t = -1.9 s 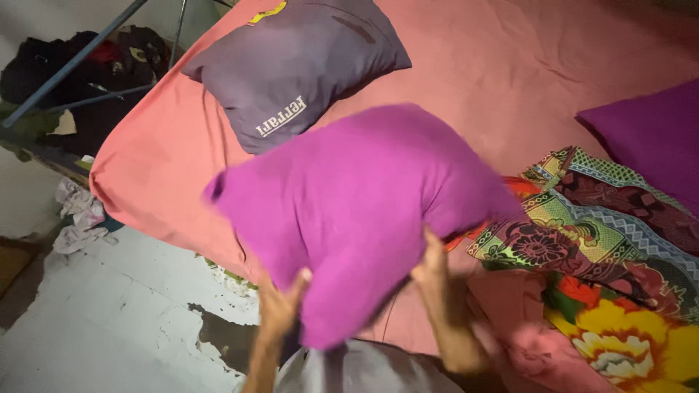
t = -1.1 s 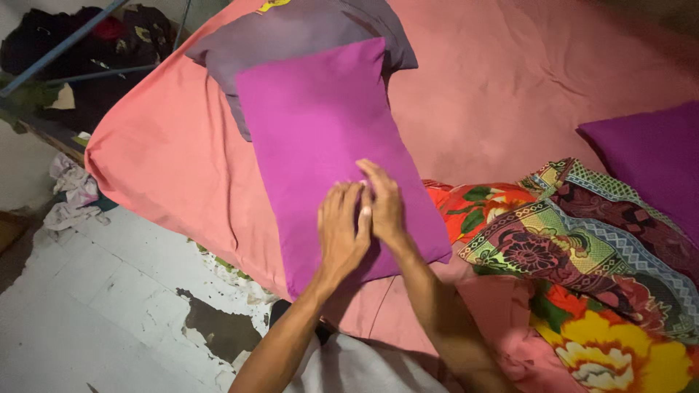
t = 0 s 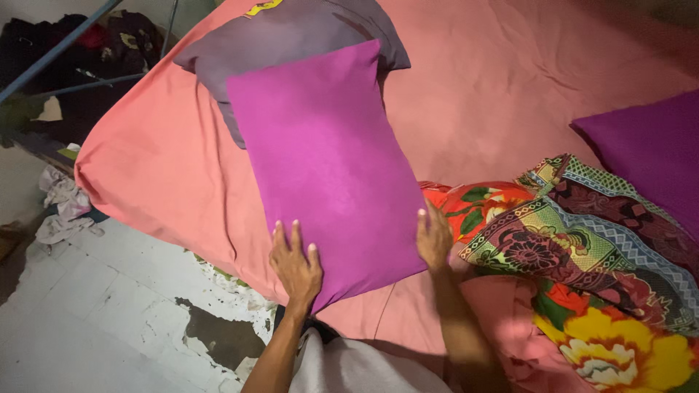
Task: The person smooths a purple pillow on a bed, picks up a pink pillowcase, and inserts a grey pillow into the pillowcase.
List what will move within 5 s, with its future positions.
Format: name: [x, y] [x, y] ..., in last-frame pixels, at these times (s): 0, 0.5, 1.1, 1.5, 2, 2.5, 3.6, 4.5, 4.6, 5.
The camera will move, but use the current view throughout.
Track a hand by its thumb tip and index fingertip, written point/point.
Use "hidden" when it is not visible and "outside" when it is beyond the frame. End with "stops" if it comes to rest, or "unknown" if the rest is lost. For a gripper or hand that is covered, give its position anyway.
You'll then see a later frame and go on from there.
purple pillow: [328, 175] [325, 178] [319, 183] [319, 185] [319, 185] [322, 193] [321, 190] [321, 185] stops
left hand: [313, 245]/[293, 222] [282, 236]/[272, 230] [238, 252]/[225, 238] [332, 192]/[325, 169] [292, 171]/[273, 149] [349, 243]/[342, 211] [341, 284]/[342, 253] [293, 245]/[270, 224] [283, 248]/[256, 232] [270, 258]/[267, 262]
right hand: [421, 212]/[428, 199] [418, 214]/[416, 217] [443, 233]/[448, 230] [345, 209]/[348, 186] [366, 185]/[376, 163] [310, 153]/[312, 129] [398, 239]/[406, 218] [383, 228]/[395, 206] [392, 230]/[404, 211] [411, 239]/[404, 248]

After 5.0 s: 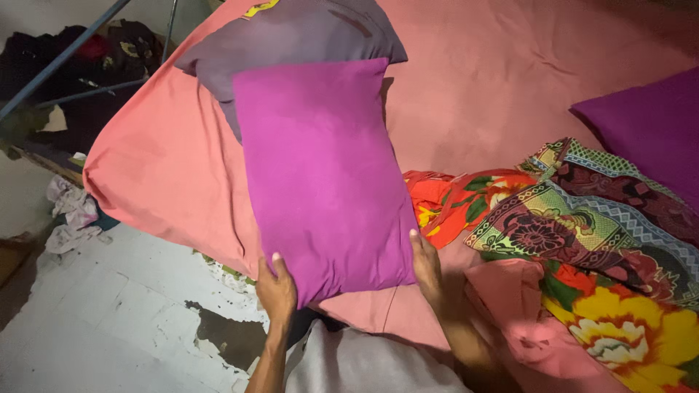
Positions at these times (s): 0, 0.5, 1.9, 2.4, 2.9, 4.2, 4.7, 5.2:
purple pillow: [324, 180] [330, 186] [405, 153] [623, 100] [600, 114] stops
grey Ferrari pillow: [289, 39] [289, 39] [289, 39] [289, 39] [289, 39] [319, 85] [369, 212] [354, 207]
pink pillowcase: [513, 310] [513, 310] [513, 310] [513, 310] [513, 310] [513, 310] [514, 307] [443, 266]
left hand: [276, 255]/[273, 260] [269, 268]/[265, 275] [296, 238]/[304, 224] [295, 255]/[301, 246] [281, 202]/[282, 195] [316, 180]/[319, 202] [407, 345]/[392, 342] [410, 290]/[420, 265]
right hand: [415, 232]/[409, 241] [437, 244]/[434, 253] [491, 170]/[489, 169] outside [434, 238]/[433, 232] [422, 276]/[421, 268] [499, 315]/[517, 303] [437, 297]/[460, 252]

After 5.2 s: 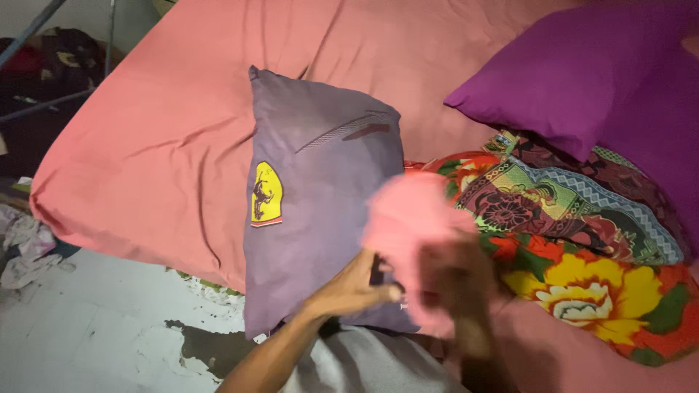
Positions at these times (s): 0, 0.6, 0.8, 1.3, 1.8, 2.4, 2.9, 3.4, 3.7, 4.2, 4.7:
pink pillowcase: [417, 235] [311, 219] [316, 218] [332, 213] [400, 225] [303, 135] [295, 170] [316, 201] [284, 74] [281, 148] [213, 191]
left hand: [391, 267]/[398, 243] [245, 198]/[261, 182] [246, 199]/[239, 183] [315, 197]/[288, 156] [371, 249]/[352, 195] [198, 129]/[147, 90] [226, 198]/[225, 182] [206, 149]/[199, 120] [170, 106]/[150, 82] [244, 150]/[223, 136] [137, 207]/[137, 167]
right hand: [417, 270]/[435, 224] [390, 267]/[388, 244] [417, 250]/[419, 243] [403, 253]/[405, 218] [412, 221]/[398, 204] [402, 90]/[396, 79] [387, 174]/[383, 168] [418, 134]/[411, 107] [405, 77]/[403, 44] [335, 160]/[336, 134] [344, 159]/[331, 155]

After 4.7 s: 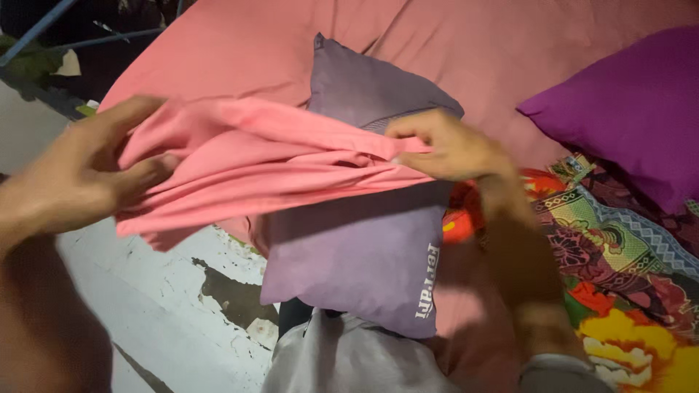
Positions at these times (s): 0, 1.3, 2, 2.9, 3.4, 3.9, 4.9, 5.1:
grey Ferrari pillow: [360, 213] [367, 211] [372, 209] [351, 225] [385, 194] [395, 193] [396, 176] [408, 178]
pink pillowcase: [257, 162] [294, 106] [274, 103] [265, 92] [260, 97] [276, 91] [365, 54] [383, 53]
left hand: [180, 160]/[187, 118] [263, 157]/[246, 136] [316, 112]/[310, 101] [349, 84]/[348, 78] [371, 81]/[356, 83] [379, 100]/[366, 97] [275, 85]/[269, 99] [315, 69]/[308, 81]
right hand: [396, 152]/[384, 144] [442, 115]/[459, 110] [416, 159]/[425, 133] [411, 206]/[399, 171] [329, 197]/[332, 144] [337, 167]/[344, 134] [379, 105]/[408, 79] [361, 122]/[390, 91]

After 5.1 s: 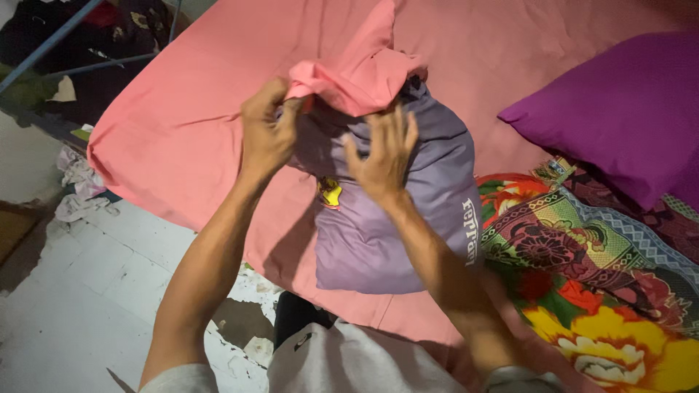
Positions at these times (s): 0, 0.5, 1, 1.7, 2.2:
grey Ferrari pillow: [393, 191] [399, 183] [397, 177] [414, 193] [390, 192]
pink pillowcase: [360, 74] [371, 69] [386, 49] [355, 130] [310, 117]
left hand: [296, 92]/[290, 103] [335, 117]/[321, 128] [310, 118]/[316, 118] [409, 207]/[425, 202] [281, 176]/[282, 171]
right hand: [346, 139]/[372, 109] [335, 146]/[337, 118] [406, 118]/[409, 87] [340, 157]/[338, 141] [415, 114]/[429, 93]

